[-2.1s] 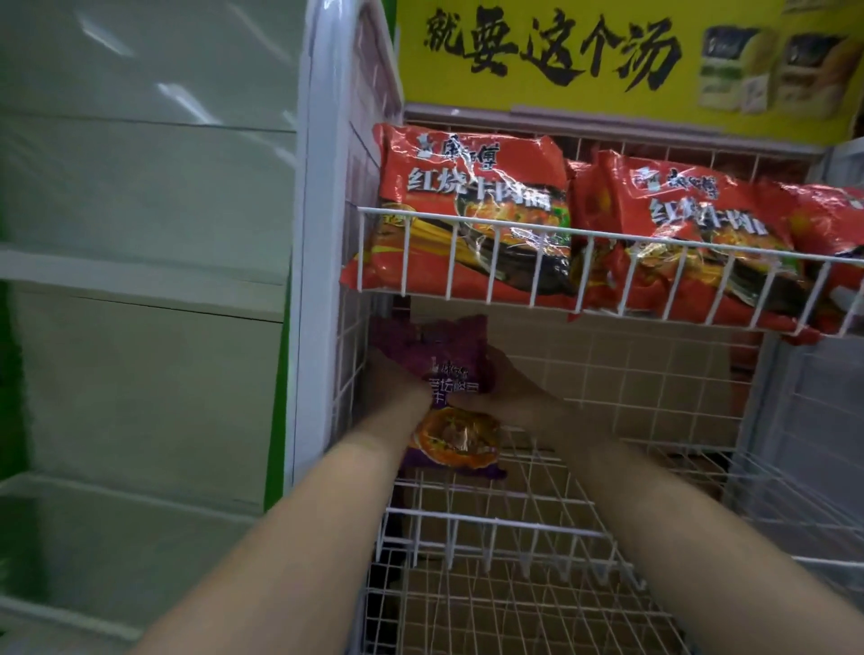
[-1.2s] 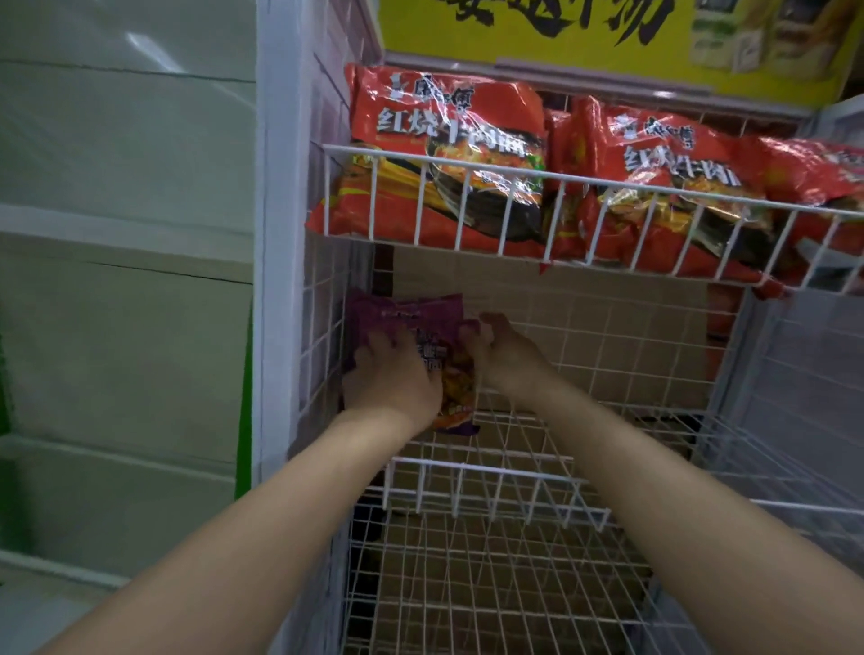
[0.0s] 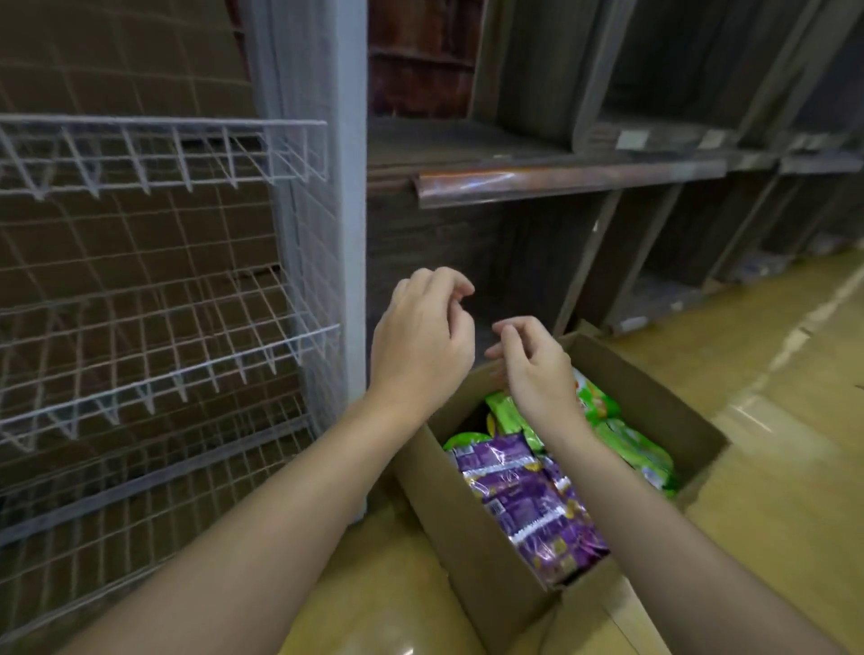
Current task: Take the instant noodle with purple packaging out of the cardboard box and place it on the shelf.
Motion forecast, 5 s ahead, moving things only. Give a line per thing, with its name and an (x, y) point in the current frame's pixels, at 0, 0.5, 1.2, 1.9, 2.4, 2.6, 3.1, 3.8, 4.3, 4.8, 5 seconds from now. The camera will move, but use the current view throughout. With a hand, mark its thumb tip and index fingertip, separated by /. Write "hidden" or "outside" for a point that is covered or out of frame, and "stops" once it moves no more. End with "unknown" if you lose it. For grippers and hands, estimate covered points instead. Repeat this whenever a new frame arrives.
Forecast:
purple noodle packet: (494, 466) (494, 466) (494, 466) (490, 454) (522, 435) (519, 435) (506, 421) (486, 406) (479, 400) (486, 401) (493, 404)
purple noodle packet: (543, 529) (543, 529) (543, 529) (543, 529) (543, 529) (543, 529) (543, 529) (524, 518) (551, 452) (527, 442) (526, 448)
left hand: (456, 298)/(470, 286) (499, 394)/(510, 392) (480, 414)/(490, 413) (473, 417)/(481, 414) (504, 464)/(505, 419) (517, 463)/(512, 408) (501, 395)/(499, 397) (488, 405)/(488, 402) (482, 388)/(470, 381) (504, 400)/(504, 406) (510, 404)/(511, 411)
right hand: (507, 326)/(489, 328) (534, 413)/(525, 418) (472, 496)/(483, 442) (482, 468)/(524, 417) (535, 423)/(539, 408) (527, 416)/(532, 409) (526, 421)/(545, 423) (517, 516)/(549, 488) (553, 435)/(587, 443) (524, 437)/(542, 412) (519, 450)/(540, 387)

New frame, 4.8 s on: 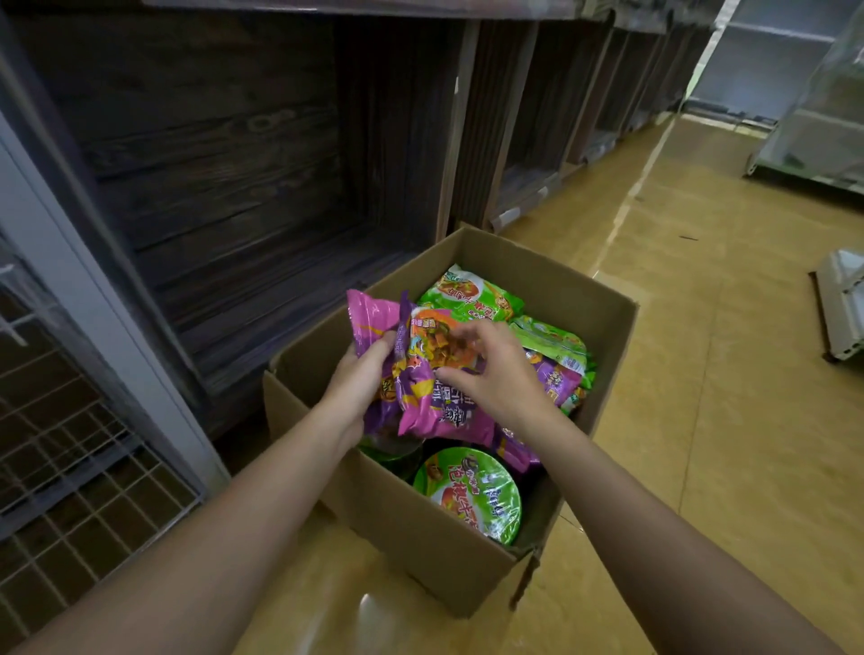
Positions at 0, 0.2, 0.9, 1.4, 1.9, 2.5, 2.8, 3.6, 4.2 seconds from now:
purple noodle packet: (375, 338) (385, 339) (399, 307) (385, 310) (366, 297) (381, 315) (398, 331) (378, 324) (416, 297)
purple noodle packet: (445, 378) (448, 387) (441, 371) (423, 370) (397, 362) (414, 365) (414, 374) (399, 360) (433, 307)
purple noodle packet: (543, 398) (543, 398) (543, 398) (518, 390) (487, 345) (474, 367) (464, 386) (451, 366) (451, 357)
left hand: (398, 328)/(401, 336) (408, 332)/(412, 340) (443, 350)/(395, 319) (411, 349)/(373, 327) (395, 339)/(349, 316) (445, 357)/(408, 328) (441, 381)/(408, 341) (404, 345)/(381, 338) (393, 302)/(402, 314)
right hand: (436, 369)/(451, 330) (433, 388)/(441, 298) (463, 354)/(460, 390) (503, 437)/(494, 383) (529, 319)/(501, 315) (432, 341)/(434, 314) (423, 322)/(432, 301) (471, 356)/(457, 376) (460, 331)/(483, 327)

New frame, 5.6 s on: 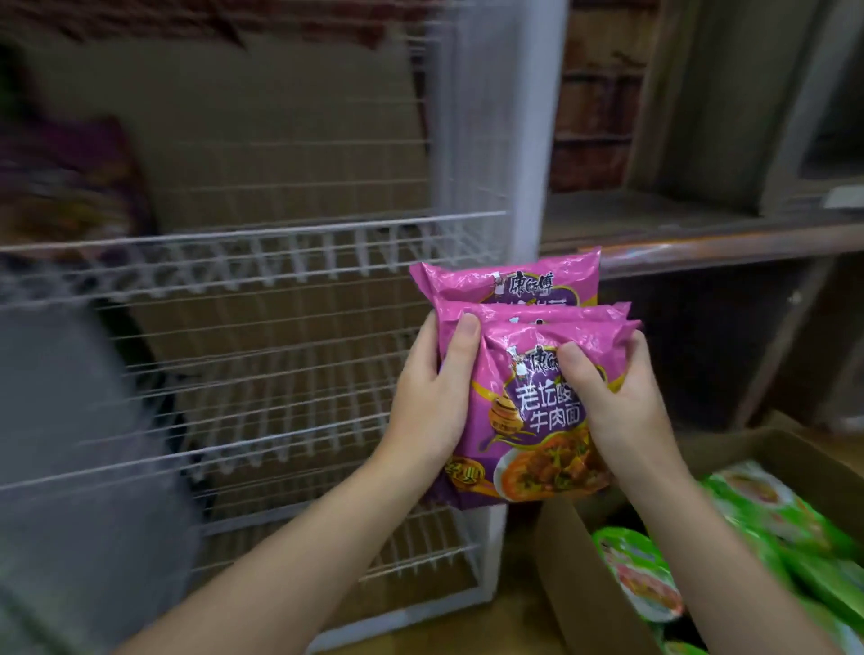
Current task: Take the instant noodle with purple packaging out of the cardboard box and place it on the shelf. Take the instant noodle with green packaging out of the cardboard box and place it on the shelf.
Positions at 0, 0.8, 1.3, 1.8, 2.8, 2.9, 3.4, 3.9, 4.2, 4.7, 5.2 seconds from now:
purple noodle packet: (513, 288) (21, 187) (82, 104) (119, 54) hidden hidden hidden hidden hidden hidden hidden
purple noodle packet: (533, 315) (54, 226) hidden hidden hidden hidden hidden hidden hidden hidden hidden
purple noodle packet: (537, 409) (261, 363) (258, 250) (270, 184) (293, 199) (292, 203) (282, 210) (265, 201) (231, 185) (231, 185) hidden
left hand: (478, 314)/(489, 305) outside/(15, 223) outside/(11, 117) (109, 64)/(126, 92) (177, 177)/(161, 104) (192, 205)/(185, 133) (118, 256)/(127, 171) (143, 189)/(130, 139) (225, 154)/(225, 122) (567, 302)/(573, 276) (711, 472)/(713, 458)
right hand: (546, 343)/(579, 335) (88, 277)/(153, 239) outside/(144, 149) (132, 49)/(199, 96) (203, 179)/(262, 137) (191, 181)/(262, 145) (200, 177)/(252, 180) (206, 150)/(260, 179) (266, 119)/(279, 156) (618, 282)/(598, 296) (769, 494)/(756, 499)

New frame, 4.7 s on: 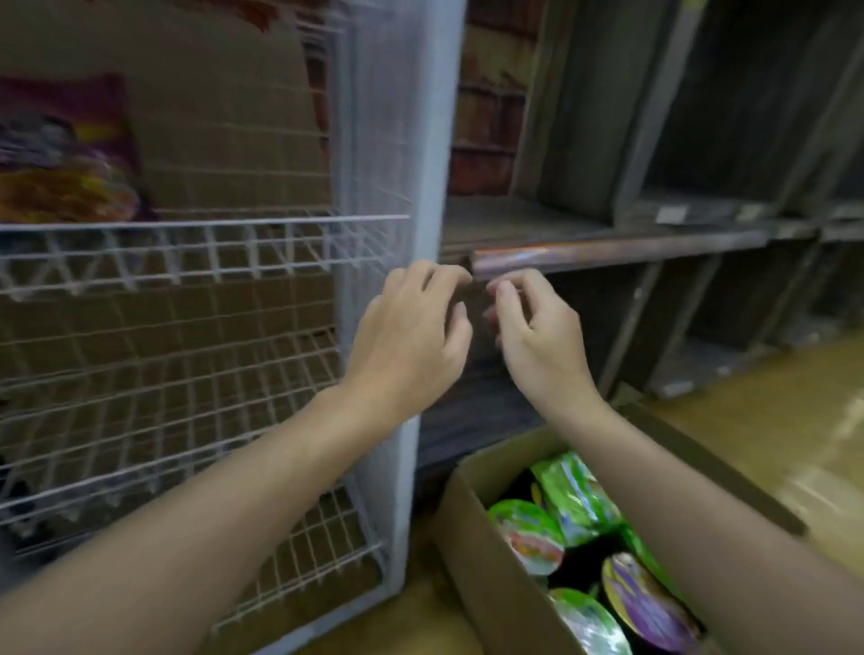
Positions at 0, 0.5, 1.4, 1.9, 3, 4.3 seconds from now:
green noodle packet: (574, 497) (574, 497) (594, 458) (578, 513) (570, 509) (550, 474)
green noodle packet: hidden (667, 552) (667, 552) (667, 552) (667, 532) (603, 495)
left hand: (462, 303)/(467, 278) (581, 444)/(583, 432) (559, 462)/(553, 438) (577, 479)/(573, 480) (578, 509)/(553, 499) (569, 445)/(577, 470)
right hand: (505, 284)/(489, 297) (622, 455)/(613, 461) (625, 454)/(615, 447) (631, 481)/(632, 468) (661, 564)/(659, 523) (609, 547)/(591, 501)

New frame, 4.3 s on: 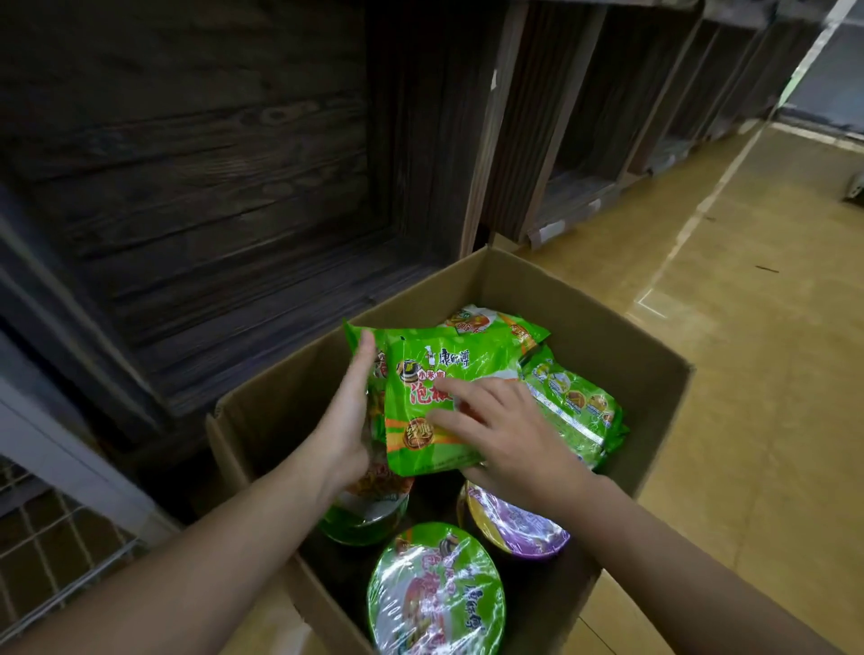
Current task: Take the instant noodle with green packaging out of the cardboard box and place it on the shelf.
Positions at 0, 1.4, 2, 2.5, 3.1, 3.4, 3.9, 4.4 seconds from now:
green noodle packet: (375, 378) (364, 363) (385, 356) (392, 372) (399, 321) (408, 297) (190, 123) hidden
green noodle packet: (445, 398) (412, 425) (406, 431) (409, 424) (437, 338) (461, 319) (287, 152) hidden
green noodle packet: (497, 331) (495, 330) (472, 448) (468, 472) (460, 421) (458, 404) (307, 363) hidden
left hand: (389, 334)/(416, 362) (410, 385)/(361, 370) (431, 386)/(384, 372) (455, 442)/(397, 389) (417, 410)/(394, 344) (422, 338)/(396, 308) (177, 224)/(176, 183) unknown
right hand: (463, 460)/(431, 409) (518, 314)/(534, 271) (444, 386)/(434, 372) (432, 392)/(455, 373) (496, 363)/(498, 365) (487, 360)/(487, 353) (366, 274)/(367, 214) unknown

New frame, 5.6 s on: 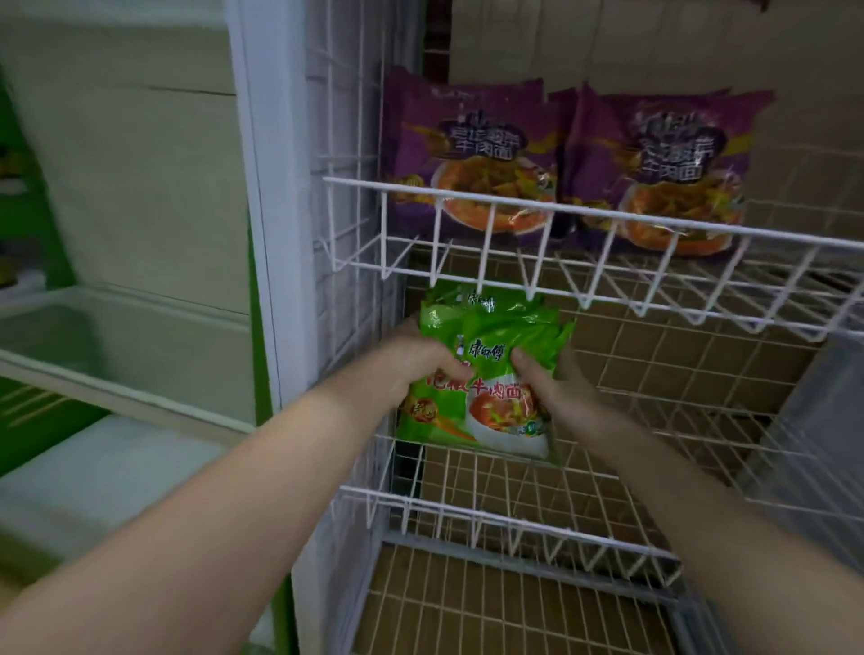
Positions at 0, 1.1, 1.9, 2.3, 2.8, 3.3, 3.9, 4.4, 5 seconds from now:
green noodle packet: (483, 385) (452, 357) (454, 360) (458, 365) (474, 375) hidden hidden hidden hidden
left hand: (475, 381)/(466, 350) (434, 362)/(413, 349) (428, 356)/(393, 329) (432, 357)/(394, 310) (582, 376)/(554, 336) outside outside outside outside
right hand: (502, 347)/(519, 325) (455, 371)/(479, 341) (461, 356)/(478, 350) (474, 351)/(496, 356) (644, 352)/(656, 355) outside outside outside outside

